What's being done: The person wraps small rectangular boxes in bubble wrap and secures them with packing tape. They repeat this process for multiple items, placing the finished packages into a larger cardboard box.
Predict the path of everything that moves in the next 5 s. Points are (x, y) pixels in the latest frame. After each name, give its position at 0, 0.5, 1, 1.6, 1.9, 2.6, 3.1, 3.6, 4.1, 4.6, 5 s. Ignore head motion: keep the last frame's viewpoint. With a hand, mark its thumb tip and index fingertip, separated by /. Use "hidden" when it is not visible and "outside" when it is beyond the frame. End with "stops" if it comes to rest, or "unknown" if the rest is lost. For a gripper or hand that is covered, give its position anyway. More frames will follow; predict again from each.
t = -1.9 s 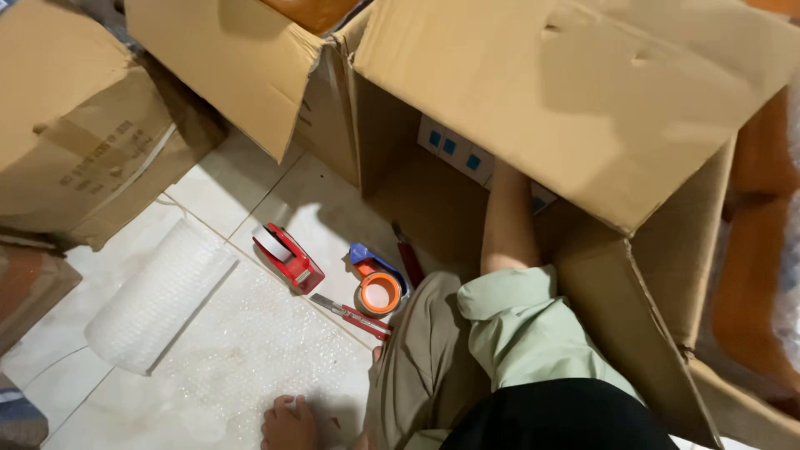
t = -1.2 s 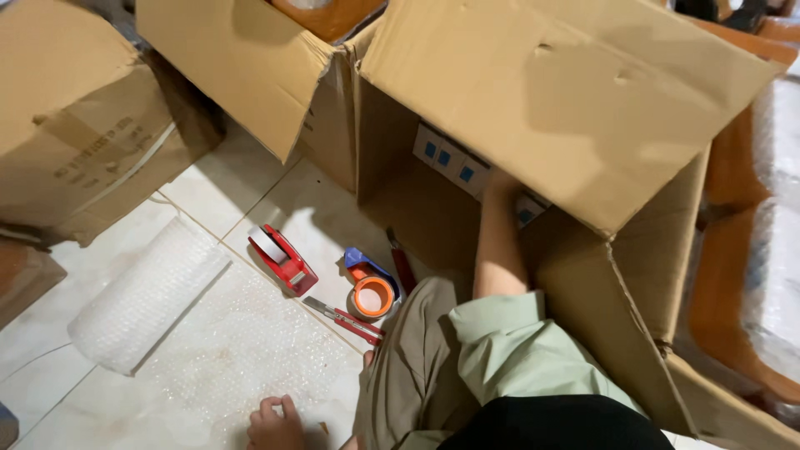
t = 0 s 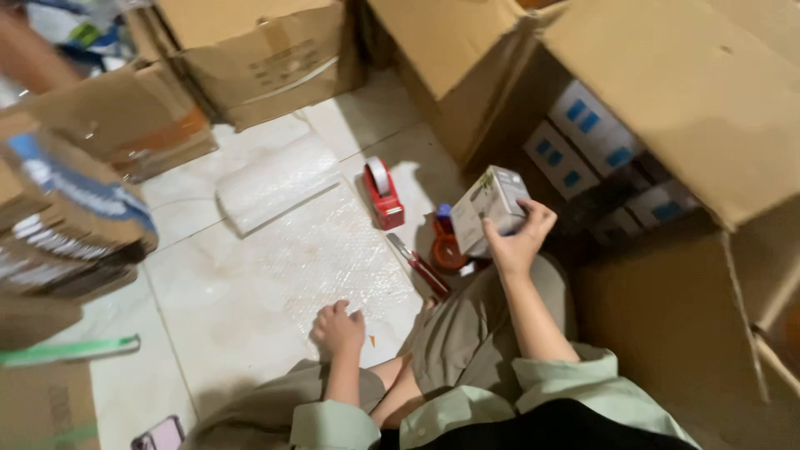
small white product box: (489, 210) (307, 255) (298, 234) (301, 229) (302, 226) (317, 265) (317, 265) (317, 265) (324, 297) (334, 299) (336, 291)
bubble wrap roll: (280, 184) (280, 184) (280, 184) (280, 184) (280, 184) (280, 184) (280, 184) (307, 230) stops
left hand: (359, 314)/(347, 306) (332, 285)/(289, 264) (321, 270)/(290, 252) (321, 272)/(290, 253) (320, 268)/(288, 251) (355, 325)/(351, 315) (353, 329)/(356, 337) (339, 301)/(340, 303) (393, 379)/(392, 377) (392, 380)/(393, 376) (361, 329)/(362, 328)
right hand: (487, 223)/(521, 203) (346, 262)/(356, 235) (342, 255)/(349, 226) (341, 253)/(347, 226) (339, 254)/(345, 226) (375, 328)/(349, 300) (372, 324)/(373, 323) (355, 288)/(355, 285) (358, 323)/(316, 293) (367, 317)/(318, 294) (374, 320)/(376, 315)

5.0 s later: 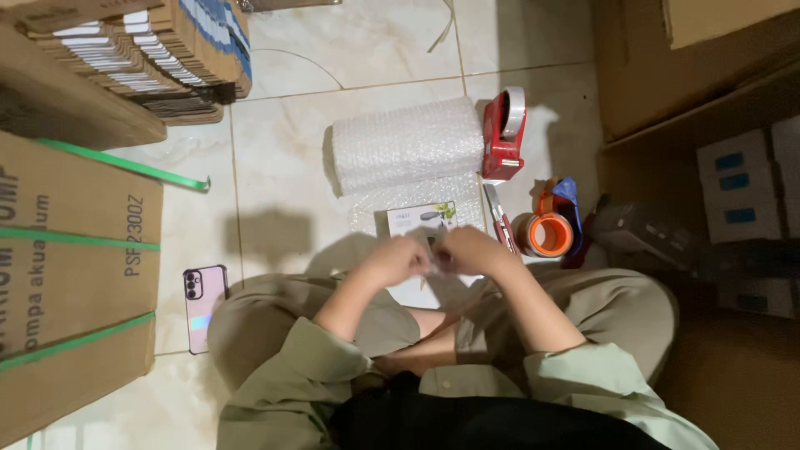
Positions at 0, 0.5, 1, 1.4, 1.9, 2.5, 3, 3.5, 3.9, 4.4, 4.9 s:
bubble wrap roll: (406, 144) (406, 144) (406, 144) (406, 144) (406, 144) (405, 144) (388, 72) stops
left hand: (426, 273)/(427, 272) (409, 206)/(409, 207) (431, 327)/(429, 323) (431, 330)/(429, 326) (431, 331)/(430, 326) (434, 326)/(434, 323) (411, 209)/(410, 210) (408, 203)/(405, 204) stops
right hand: (441, 270)/(444, 264) (430, 213)/(436, 208) (432, 248)/(407, 202) (440, 249)/(409, 197) (435, 261)/(408, 198) (418, 209)/(410, 181) (434, 214)/(435, 205) (426, 205)/(428, 206) (518, 159)/(525, 153) (516, 170)/(521, 172) (479, 182)/(482, 186)

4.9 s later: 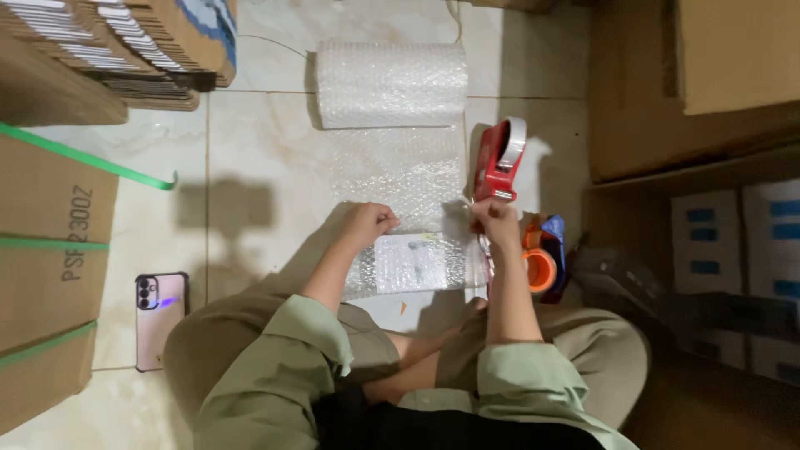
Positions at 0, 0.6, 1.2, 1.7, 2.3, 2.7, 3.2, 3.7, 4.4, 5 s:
small white product box: (409, 261) (409, 261) (409, 261) (406, 264) (410, 287) (411, 276) (406, 271) (407, 229) (407, 281) (407, 268)
bubble wrap roll: (391, 85) (391, 85) (391, 85) (391, 85) (391, 85) (391, 85) (391, 85) (391, 85) (400, 187) (396, 158)
left hand: (394, 225)/(394, 227) (399, 226)/(398, 223) (396, 229)/(403, 230) (392, 233)/(397, 225) (382, 253)/(388, 247) (395, 250)/(388, 251) (402, 247)/(393, 245) (399, 185)/(400, 192) (399, 250)/(395, 254) (399, 241)/(394, 240)
right hand: (471, 207)/(474, 212) (396, 235)/(400, 225) (403, 231)/(403, 222) (411, 298)/(379, 241) (423, 311)/(387, 256) (412, 282)/(399, 255) (404, 297)/(397, 271) (379, 233)/(397, 204) (393, 273)/(393, 251) (386, 306)/(390, 269)

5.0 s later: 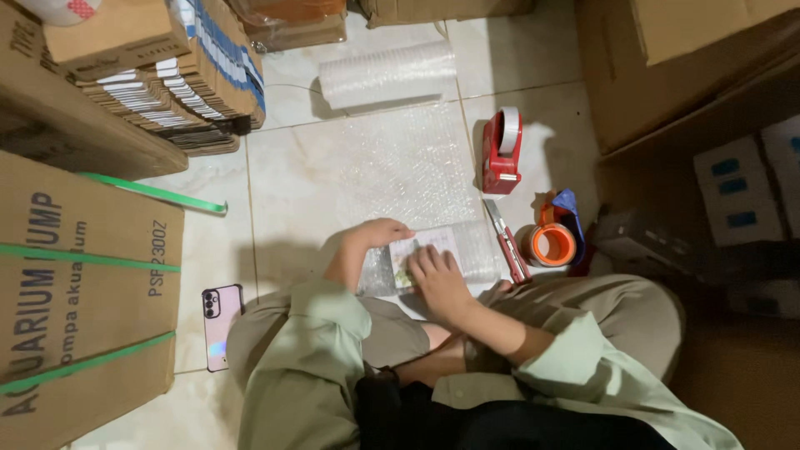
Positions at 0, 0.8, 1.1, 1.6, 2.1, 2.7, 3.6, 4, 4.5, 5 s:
small white product box: (424, 257) (413, 225) (415, 236) (425, 265) (422, 252) (423, 265) stops
bubble wrap roll: (388, 75) (388, 75) (388, 75) (388, 75) (388, 75) (388, 75) (388, 75) (388, 75) (388, 75) (406, 172)
red utility knife: (506, 243) (506, 243) (506, 243) (506, 243) (506, 243) (496, 229) (400, 210) (474, 207) (507, 238) (510, 252)
left hand: (413, 234)/(411, 236) (400, 198)/(405, 204) (411, 201)/(414, 208) (412, 227)/(413, 227) (414, 221)/(407, 225) (412, 235)/(409, 237) (369, 233)/(374, 215) (367, 230)/(377, 213) (372, 209)/(382, 209) (393, 224)/(403, 201)
right hand: (409, 294)/(408, 260) (409, 261)/(402, 216) (435, 252)/(410, 221) (429, 259)/(420, 240) (423, 241)/(413, 223) (504, 247)/(513, 237) (390, 219)/(382, 222) (489, 209)/(475, 207) (513, 234)/(514, 216) (430, 296)/(401, 242)

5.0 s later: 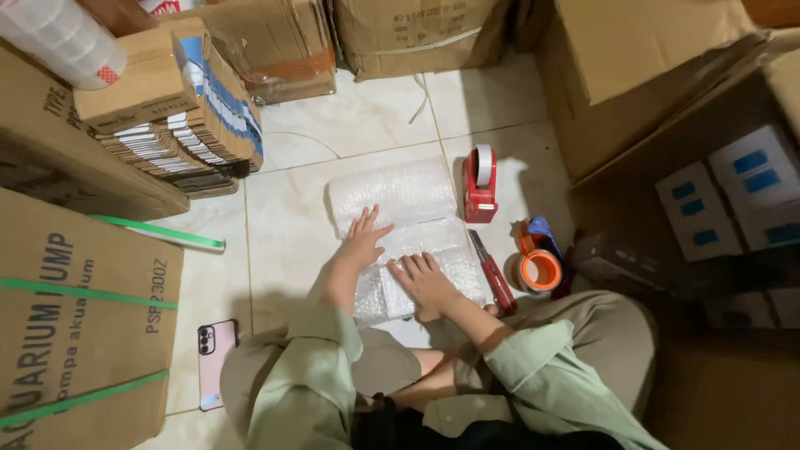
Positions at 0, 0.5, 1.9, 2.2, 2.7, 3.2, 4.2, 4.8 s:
small white product box: (412, 286) (419, 311) (411, 273) (406, 282) (410, 281) (409, 282) (405, 281) (394, 288)
bubble wrap sheet: (419, 275) (428, 306) (415, 274) (410, 283) (415, 282) (416, 279) (408, 284) (395, 292)
left hand: (384, 250)/(393, 228) (381, 249)/(392, 213) (400, 266)/(399, 265) (403, 293)/(408, 285) (404, 296)/(412, 288) (400, 299)/(414, 290) stops
right hand: (420, 315)/(391, 264) (426, 348)/(398, 288) (406, 299)/(398, 296) (412, 292)/(408, 290) (493, 239)/(489, 239) (477, 191)/(480, 196) (480, 213)/(477, 219) (415, 274)/(416, 278)

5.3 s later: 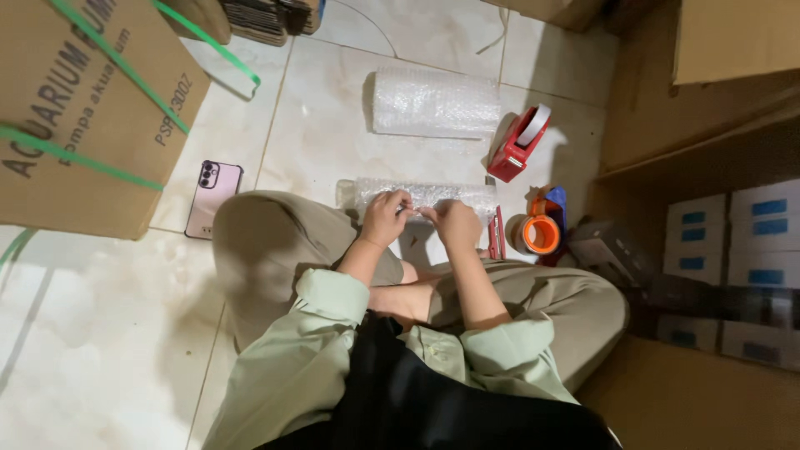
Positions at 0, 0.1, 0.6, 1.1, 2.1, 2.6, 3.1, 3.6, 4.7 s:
small white product box: (419, 200) (417, 201) (407, 200) (433, 189) (441, 210) (439, 191) (434, 188) (433, 197) (435, 199)
bubble wrap sheet: (419, 199) (417, 200) (413, 200) (434, 181) (450, 207) (445, 182) (434, 181) (433, 192) (435, 199)
left hand: (413, 212)/(409, 204) (415, 210)/(410, 202) (340, 186)/(337, 178) (420, 205)/(397, 165) (432, 240)/(424, 179) (432, 217)/(404, 183) (435, 204)/(431, 178) (429, 180)/(434, 173) (438, 215)/(445, 204)
right hand: (420, 210)/(436, 216) (427, 216)/(439, 217) (394, 224)/(408, 164) (441, 193)/(464, 166) (434, 227)/(439, 204) (483, 221)/(486, 189) (440, 203)/(448, 187) (448, 181)/(463, 171) (501, 171)/(501, 165)

